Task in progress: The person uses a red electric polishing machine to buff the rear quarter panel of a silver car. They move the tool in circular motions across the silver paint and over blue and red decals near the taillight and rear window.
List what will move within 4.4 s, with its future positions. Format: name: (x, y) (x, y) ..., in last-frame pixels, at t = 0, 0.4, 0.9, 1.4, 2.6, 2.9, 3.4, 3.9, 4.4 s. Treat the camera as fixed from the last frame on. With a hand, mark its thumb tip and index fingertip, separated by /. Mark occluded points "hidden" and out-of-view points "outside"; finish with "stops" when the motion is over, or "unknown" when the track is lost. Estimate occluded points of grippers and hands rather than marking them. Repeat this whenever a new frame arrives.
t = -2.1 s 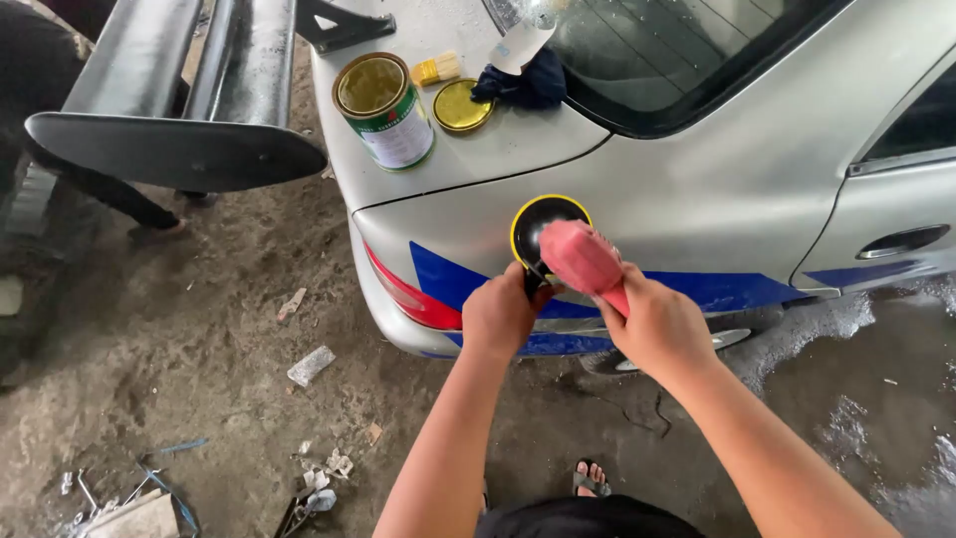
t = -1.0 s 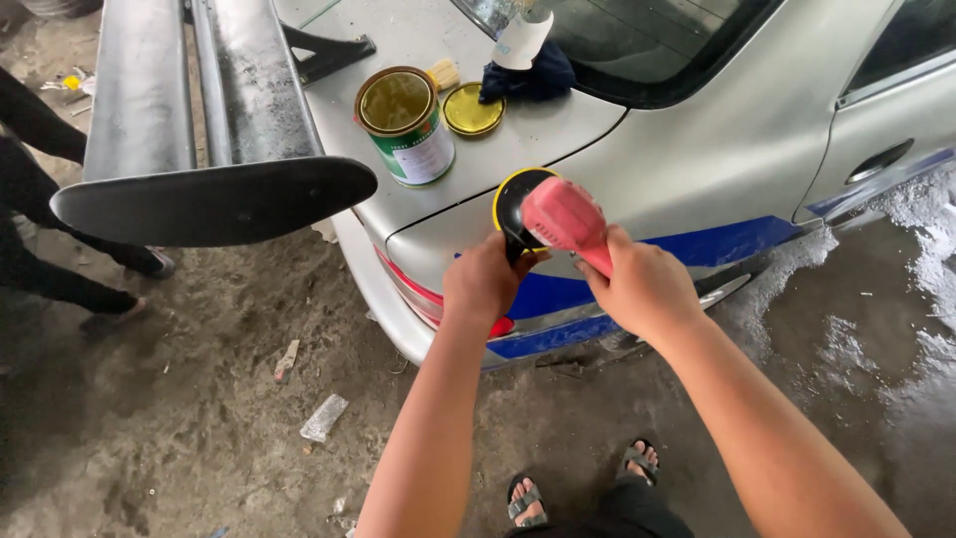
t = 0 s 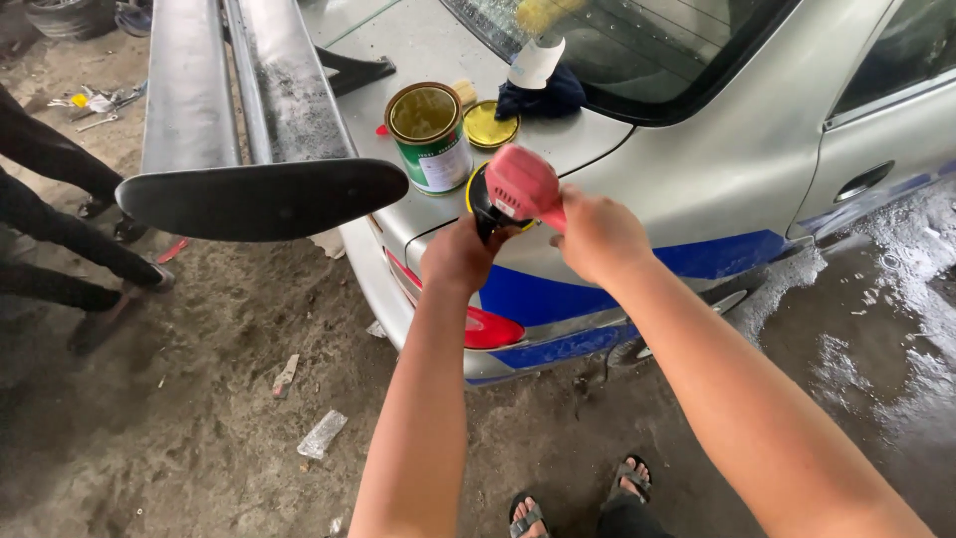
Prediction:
red electric polisher: (518, 185) (540, 272) (537, 292) (461, 238) (254, 188) stops
left hand: (512, 230)/(485, 245) (525, 308)/(494, 312) (518, 327)/(491, 327) (440, 285)/(400, 287) (235, 254)/(255, 267) (228, 252)/(247, 266) (228, 246)/(247, 264) (232, 258)/(245, 261) (231, 249)/(243, 258)
right hand: (553, 245)/(568, 208) (578, 322)/(582, 284) (571, 342)/(576, 307) (506, 285)/(509, 258) (346, 227)/(346, 193) (345, 229)/(342, 194) (344, 231)/(346, 205) (347, 236)/(348, 205) (347, 245)/(341, 206)

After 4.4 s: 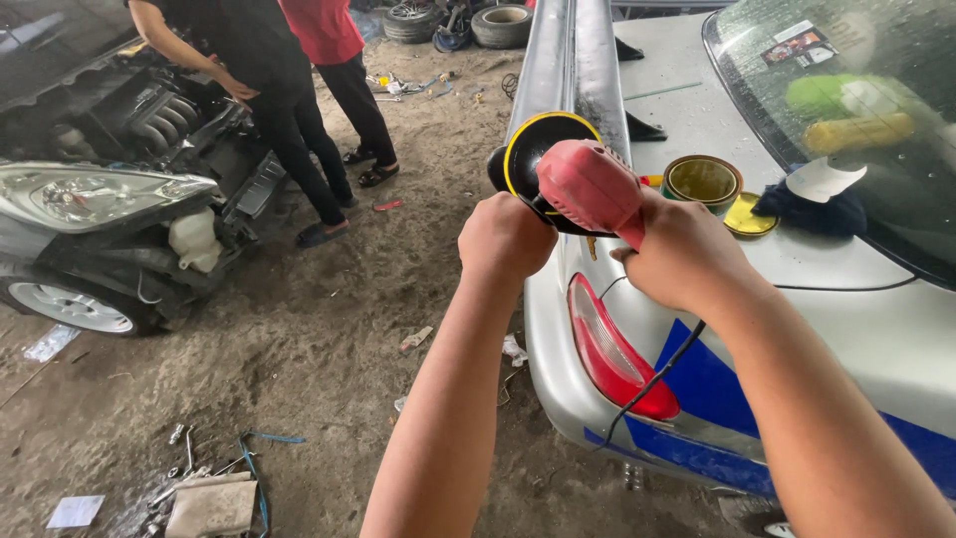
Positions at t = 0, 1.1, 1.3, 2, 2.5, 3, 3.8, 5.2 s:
red electric polisher: (581, 184) (582, 170) (582, 173) (588, 185) (576, 209) (617, 249) (553, 219) (543, 206)
left hand: (538, 220)/(529, 231) (535, 206)/(517, 217) (537, 210)/(519, 218) (537, 213)/(520, 219) (508, 219)/(504, 223) (552, 262)/(551, 265) (489, 235)/(490, 240) (496, 217)/(483, 234)
right hand: (626, 255)/(630, 225) (620, 238)/(620, 229) (618, 243)/(615, 236) (605, 260)/(610, 261) (569, 287)/(592, 293) (619, 322)/(633, 320) (563, 291)/(572, 282) (553, 277)/(566, 269)

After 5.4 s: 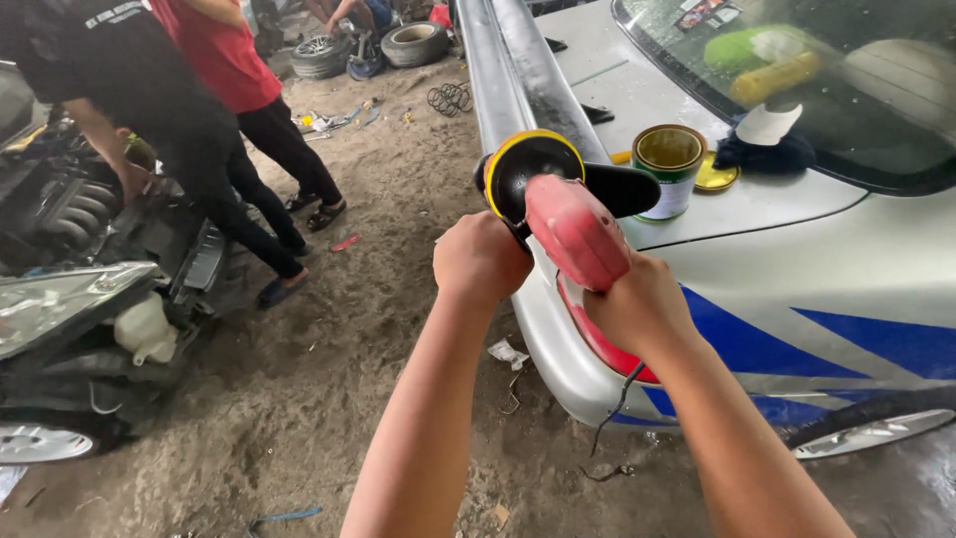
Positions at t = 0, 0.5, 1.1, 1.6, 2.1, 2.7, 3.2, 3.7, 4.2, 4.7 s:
red electric polisher: (565, 217) (562, 218) (536, 240) (578, 262) (613, 276) (581, 260) (623, 273) (544, 232) (592, 256) (666, 270)
left hand: (518, 242)/(507, 254) (513, 235)/(498, 251) (501, 255)/(486, 276) (530, 284)/(520, 299) (562, 295)/(554, 303) (545, 276)/(527, 297) (576, 285)/(567, 299) (499, 253)/(489, 269) (542, 274)/(534, 287) (604, 287)/(599, 291)
right hand: (592, 286)/(604, 280) (592, 290)/(595, 277) (565, 295)/(564, 261) (594, 321)/(601, 282) (635, 346)/(633, 336) (610, 319)/(612, 289) (645, 330)/(650, 301) (567, 287)/(572, 257) (605, 318)/(612, 286) (676, 333)/(679, 317)

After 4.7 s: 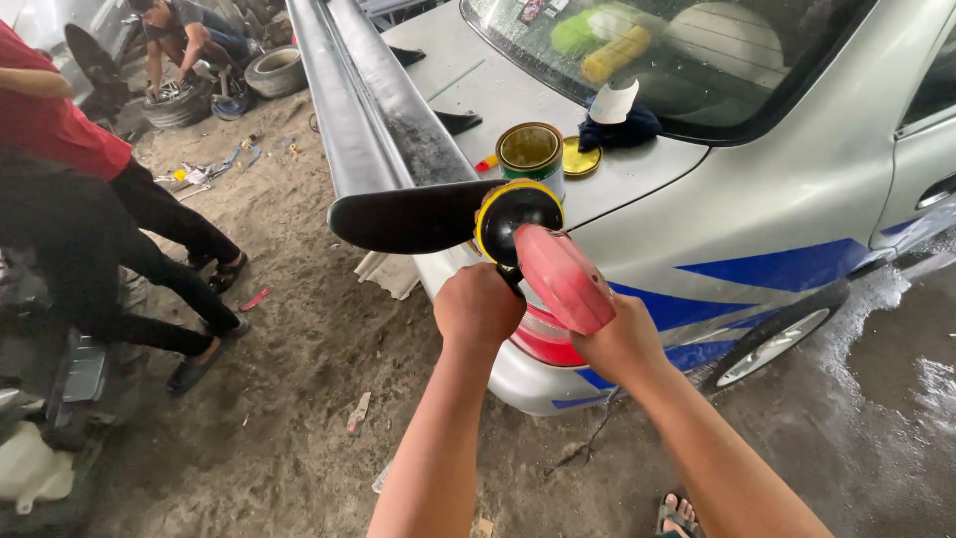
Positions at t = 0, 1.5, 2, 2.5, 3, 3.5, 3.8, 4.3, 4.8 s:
red electric polisher: (553, 265) (523, 265) (438, 232) (458, 251) (509, 266) (532, 268) (429, 245) (505, 257) (517, 249)
left hand: (500, 297)/(498, 301) (484, 302)/(476, 309) (400, 271)/(401, 287) (431, 282)/(420, 301) (475, 299)/(469, 318) (489, 302)/(484, 317) (397, 285)/(407, 301) (471, 290)/(473, 309) (488, 279)/(487, 306)
right hand: (578, 323)/(577, 305) (560, 317)/(559, 314) (501, 275)/(496, 258) (515, 303)/(494, 269) (548, 311)/(528, 271) (568, 320)/(547, 257) (490, 287)/(478, 262) (537, 303)/(539, 271) (566, 297)/(558, 272)

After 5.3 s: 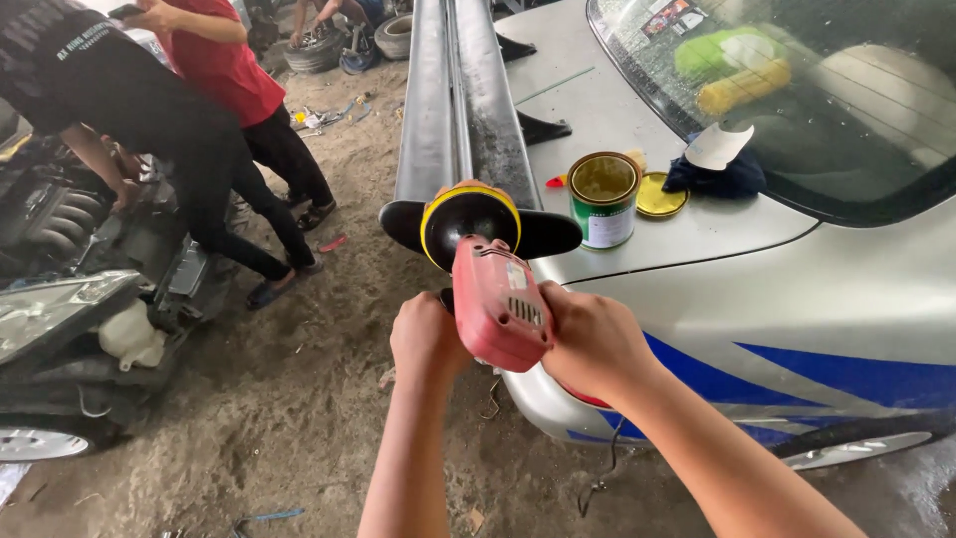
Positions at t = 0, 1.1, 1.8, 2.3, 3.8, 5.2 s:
red electric polisher: (491, 287) (549, 322) (452, 256) (458, 263) (545, 285) (674, 295)
left hand: (458, 316)/(459, 338) (510, 345)/(503, 362) (404, 291)/(409, 311) (410, 289)/(408, 309) (513, 311)/(500, 333) (639, 325)/(632, 332)
right hand: (539, 331)/(546, 317) (587, 385)/(583, 359) (486, 304)/(488, 287) (473, 320)/(478, 277) (589, 342)/(585, 307) (722, 333)/(716, 300)

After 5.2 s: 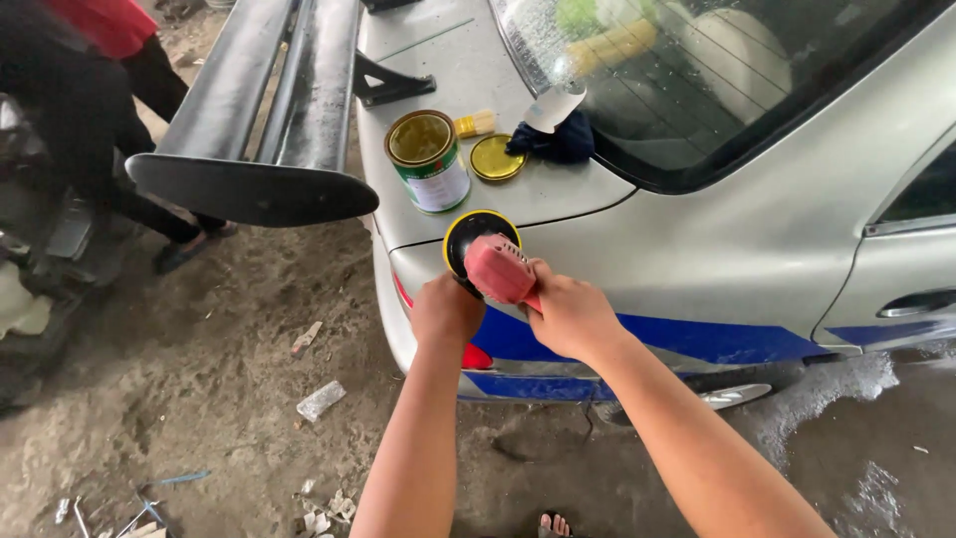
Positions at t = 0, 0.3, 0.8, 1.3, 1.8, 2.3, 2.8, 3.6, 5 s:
red electric polisher: (494, 265) (496, 256) (491, 248) (500, 247) (502, 249) (498, 245) (500, 259) (522, 264) (568, 206)
left hand: (464, 295)/(462, 301) (470, 295)/(463, 298) (468, 290)/(462, 295) (471, 287)/(467, 291) (468, 288)/(464, 292) (468, 284)/(463, 287) (478, 302)/(468, 305) (484, 293)/(475, 298) (529, 248)/(525, 257)
right hand: (526, 302)/(530, 270) (520, 295)/(532, 265) (516, 280)/(522, 265) (524, 287)/(530, 288) (522, 293)/(528, 299) (520, 287)/(524, 290) (535, 292)/(541, 300) (550, 309)/(551, 303) (603, 254)/(604, 255)

